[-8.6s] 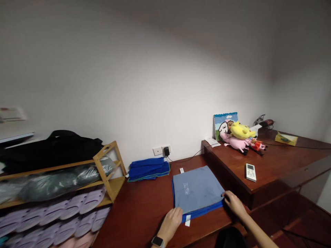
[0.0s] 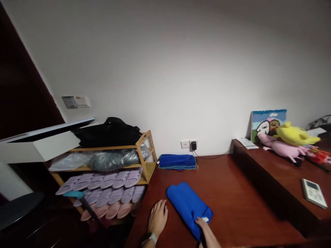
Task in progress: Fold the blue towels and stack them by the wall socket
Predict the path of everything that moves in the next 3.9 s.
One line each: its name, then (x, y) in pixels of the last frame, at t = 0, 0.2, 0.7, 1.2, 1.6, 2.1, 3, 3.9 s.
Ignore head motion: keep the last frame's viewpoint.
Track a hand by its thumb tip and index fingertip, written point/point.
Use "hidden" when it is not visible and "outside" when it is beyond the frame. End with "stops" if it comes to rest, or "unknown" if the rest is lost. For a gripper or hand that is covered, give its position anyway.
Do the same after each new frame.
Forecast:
blue towel with white tag: (189, 207) (191, 209) (189, 207) (194, 220) (198, 234) outside (201, 195) (204, 215)
left hand: (164, 208)/(167, 201) (182, 216)/(184, 208) (200, 234)/(200, 229) (178, 236)/(182, 231) (125, 218)/(128, 210) (114, 206)/(118, 199) (145, 216)/(146, 216) outside/(144, 246)
right hand: (203, 247)/(197, 223) (214, 230)/(212, 215) (212, 222)/(209, 217) (218, 224)/(220, 225) (262, 196)/(254, 187) outside/(323, 193) (267, 199)/(264, 198) (277, 236)/(272, 231)

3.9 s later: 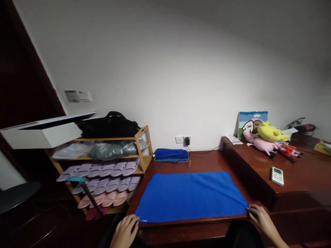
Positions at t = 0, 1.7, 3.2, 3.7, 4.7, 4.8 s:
left hand: (136, 223)/(139, 220) (152, 175)/(153, 175) (157, 182)/(157, 176) stops
right hand: (247, 211)/(245, 209) (214, 189)/(213, 183) (213, 177)/(215, 171) (222, 177)/(225, 171) (202, 178)/(204, 172) (214, 178)/(217, 172)

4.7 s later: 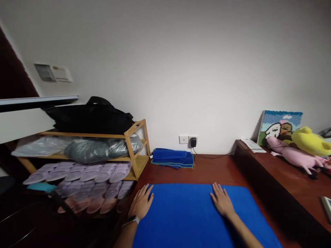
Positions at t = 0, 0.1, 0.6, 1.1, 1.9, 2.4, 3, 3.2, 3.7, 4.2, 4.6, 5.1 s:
right hand: (211, 194)/(213, 184) (227, 193)/(229, 184) (239, 195)/(242, 187) (173, 198)/(176, 186) (237, 193)/(240, 185) (206, 190)/(208, 180) (205, 193)/(206, 183) (232, 193)/(233, 184) (237, 193)/(240, 185) (169, 199)/(171, 187) (220, 192)/(222, 183) (237, 192)/(239, 184)

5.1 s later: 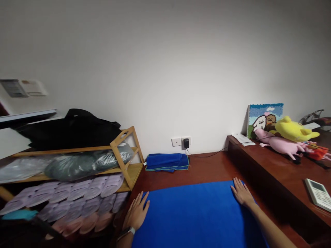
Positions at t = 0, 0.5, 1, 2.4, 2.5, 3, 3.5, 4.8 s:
blue towel with white tag: (195, 216) (199, 214) (198, 211) (197, 216) (198, 216) (195, 219) (199, 221) (196, 218)
left hand: (148, 201)/(147, 192) (148, 202)/(147, 192) (148, 202)/(146, 192) (148, 201)/(146, 192) (148, 201)/(146, 192) (145, 200)/(143, 193) outside/(145, 231) outside/(146, 230)
right hand: (233, 187)/(234, 179) (189, 196)/(191, 184) (214, 193)/(214, 184) (206, 194)/(208, 184) (222, 190)/(223, 182) (232, 200)/(230, 189) (164, 246)/(168, 222) (257, 221)/(259, 208)

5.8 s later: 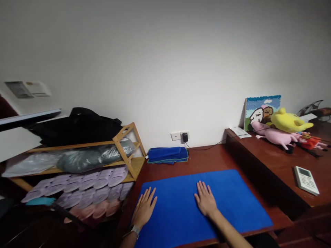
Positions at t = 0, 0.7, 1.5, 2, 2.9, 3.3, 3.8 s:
left hand: (155, 199)/(154, 189) (155, 199)/(154, 189) (153, 190)/(153, 183) stops
right hand: (195, 195)/(198, 184) (224, 182)/(226, 174) (176, 188)/(177, 179) (235, 175)/(236, 169) (183, 190)/(184, 181) (230, 177)/(233, 170) (221, 175)/(225, 169)

